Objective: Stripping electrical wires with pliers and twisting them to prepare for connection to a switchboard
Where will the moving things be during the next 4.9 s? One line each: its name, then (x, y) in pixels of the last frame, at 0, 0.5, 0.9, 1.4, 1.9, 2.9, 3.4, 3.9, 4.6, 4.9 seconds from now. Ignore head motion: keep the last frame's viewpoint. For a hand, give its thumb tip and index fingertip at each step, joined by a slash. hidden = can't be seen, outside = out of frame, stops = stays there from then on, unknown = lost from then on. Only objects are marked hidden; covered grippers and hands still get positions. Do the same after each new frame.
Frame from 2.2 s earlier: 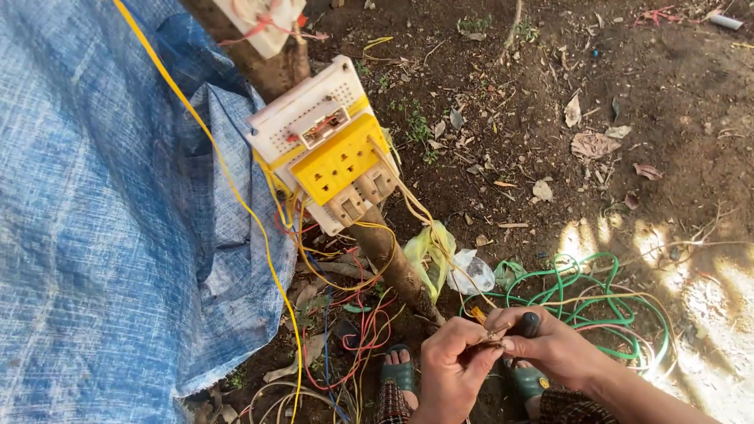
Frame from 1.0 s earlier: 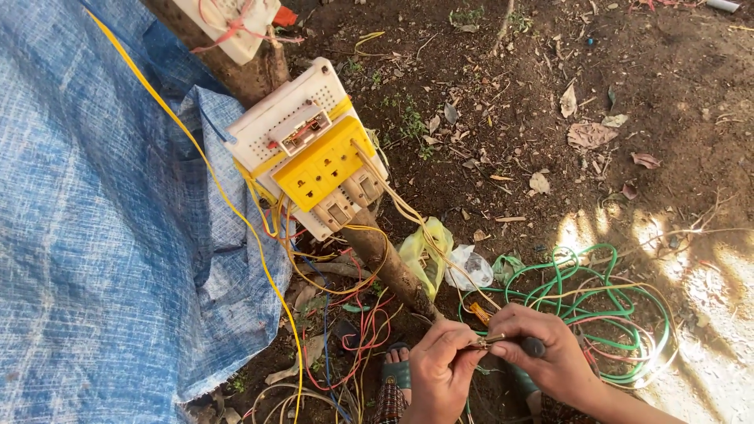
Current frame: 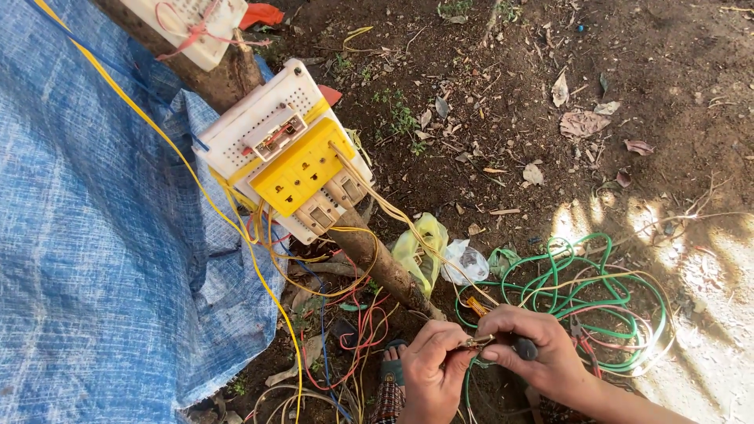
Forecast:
black-handled screwdriver: (524, 349) (524, 351) (525, 350) (515, 327) (499, 330) (524, 316) (536, 322) (534, 323) (541, 333) (529, 320)
two-pin plug insert with wire: (475, 342) (472, 343) (473, 342) (468, 338) (472, 343) (491, 337) stops
right hand: (482, 353)/(480, 341) (480, 349)/(484, 342) (483, 350)/(485, 343) (484, 337)/(469, 321) (475, 345)/(469, 342) (498, 318)/(496, 330) (503, 326)/(503, 335) (500, 327)/(500, 336) (502, 332)/(503, 337) (501, 322)/(499, 328)

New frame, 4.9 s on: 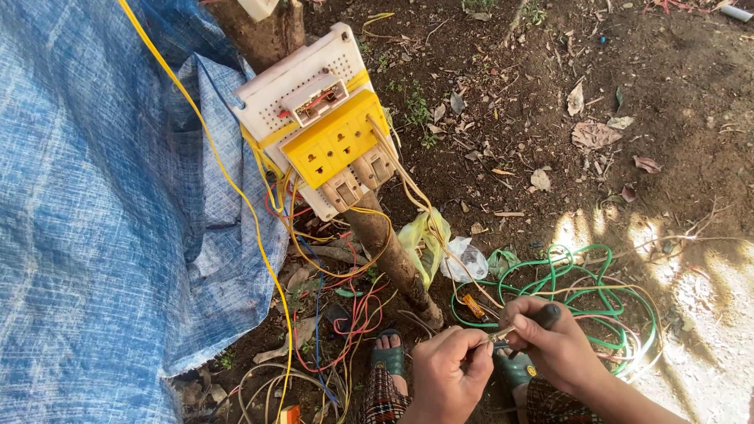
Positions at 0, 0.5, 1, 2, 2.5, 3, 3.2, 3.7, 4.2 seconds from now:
left hand: (486, 343)/(486, 342) (488, 342)/(487, 345) (484, 347)/(485, 353) stops

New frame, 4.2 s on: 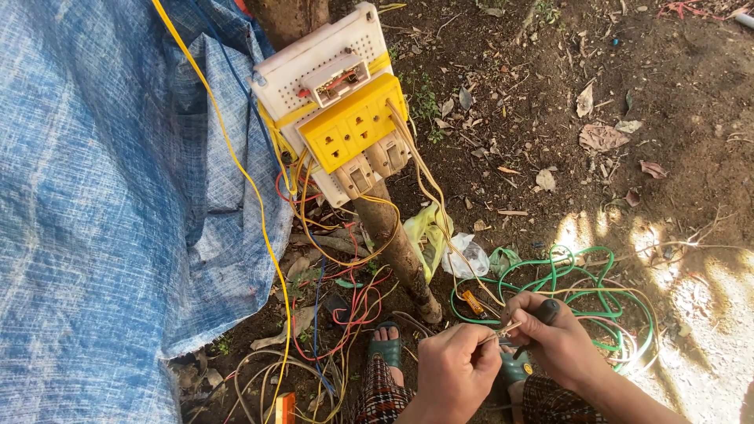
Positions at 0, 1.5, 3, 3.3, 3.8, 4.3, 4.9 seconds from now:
black-handled screwdriver: (542, 317) (542, 319) (560, 329) (556, 327) (567, 338) (566, 349) (556, 339)
left hand: (487, 337)/(486, 345) (499, 342)/(501, 335) (496, 338)/(496, 337) (496, 336)/(494, 337) (499, 342)/(500, 341) (500, 346)/(501, 347) (493, 342)/(498, 326)
right hand: (515, 314)/(509, 320) (515, 324)/(511, 333) (525, 322)/(523, 327) (521, 320)/(516, 326) (530, 326)/(527, 327) (530, 331)/(527, 330) (521, 321)/(518, 327)

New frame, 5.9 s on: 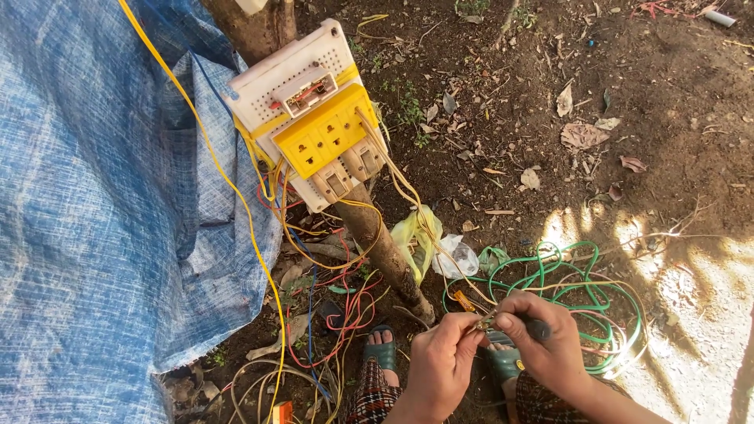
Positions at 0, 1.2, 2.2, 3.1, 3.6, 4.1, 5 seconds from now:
black-handled screwdriver: (533, 330) (530, 334) (527, 338) (521, 328) (533, 329) (504, 349) (484, 334)
two-pin plug insert with wire: (483, 323) (481, 325) (477, 326) (476, 321) (429, 300) (418, 298) (405, 296)
left hand: (477, 331)/(480, 319) (475, 334)/(476, 334) (472, 327)/(485, 328) (475, 326)/(474, 348) (432, 306)/(446, 319) (421, 304)/(434, 316) (407, 303)/(424, 309)
right hand: (498, 318)/(499, 325) (495, 320)/(497, 326) (492, 326)/(494, 330) (485, 322)/(489, 320) (521, 349)/(528, 330) (494, 364)/(509, 355) (484, 355)/(503, 329)

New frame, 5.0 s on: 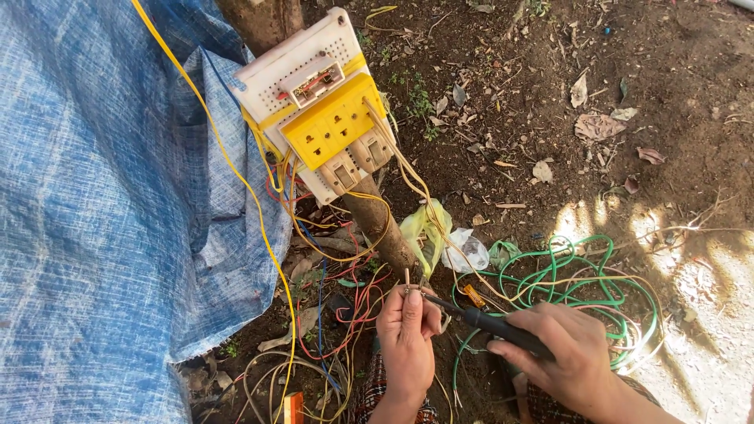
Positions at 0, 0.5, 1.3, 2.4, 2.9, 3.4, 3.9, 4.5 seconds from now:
two-pin plug insert with wire: (412, 287) (417, 288) (420, 288) (425, 290) (428, 292) (431, 293) (436, 294) (440, 293)
left hand: (415, 294)/(432, 301) (420, 294)/(437, 300) (422, 295)/(439, 299) (427, 298)/(441, 304) (429, 300)/(445, 302) (433, 300)/(446, 305) (438, 302)/(451, 303) (441, 299)/(455, 306)
right hand: (493, 346)/(512, 320) (498, 330)/(509, 309) (496, 335)/(503, 312) (493, 338)/(496, 312) (488, 336)/(493, 309) (490, 341)/(490, 316) (488, 341)/(485, 304) (488, 331)/(472, 331)

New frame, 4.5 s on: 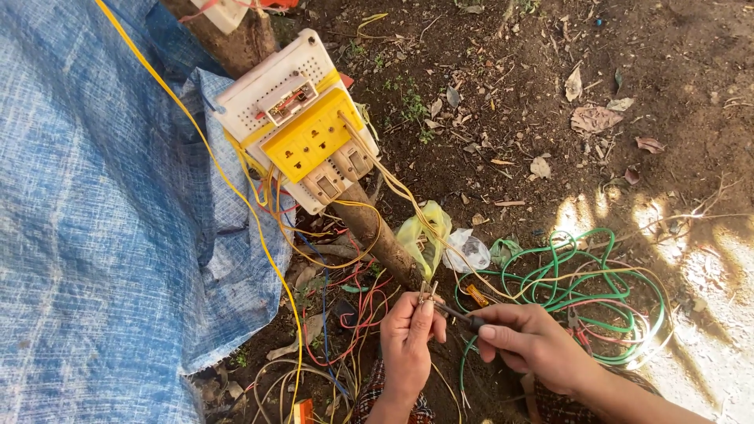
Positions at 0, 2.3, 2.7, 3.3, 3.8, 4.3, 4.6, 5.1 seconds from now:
black-handled screwdriver: (478, 323) (517, 225) (496, 340) (481, 334) (463, 351) (463, 361) (465, 361) (497, 343)
two-pin plug insert with wire: (428, 296) (388, 324) (460, 352) (431, 337) (412, 327) (414, 336) (418, 335) (424, 346)
white plug casing: hidden hidden (442, 331) (403, 313) (397, 318) (397, 330) (402, 330) (410, 334)
left hand: (429, 302)/(443, 307) (395, 327)/(394, 319) (464, 367)/(451, 361) (408, 326)/(393, 314) (396, 333)/(387, 297) (405, 348)/(397, 313) (412, 346)/(406, 316) (419, 349)/(414, 317)
right hand: (478, 331)/(464, 332) (499, 234)/(512, 242) (454, 354)/(458, 356) (442, 338)/(441, 334) (424, 350)/(422, 344) (427, 358)/(423, 347) (429, 359)/(425, 349) (459, 343)/(450, 330)

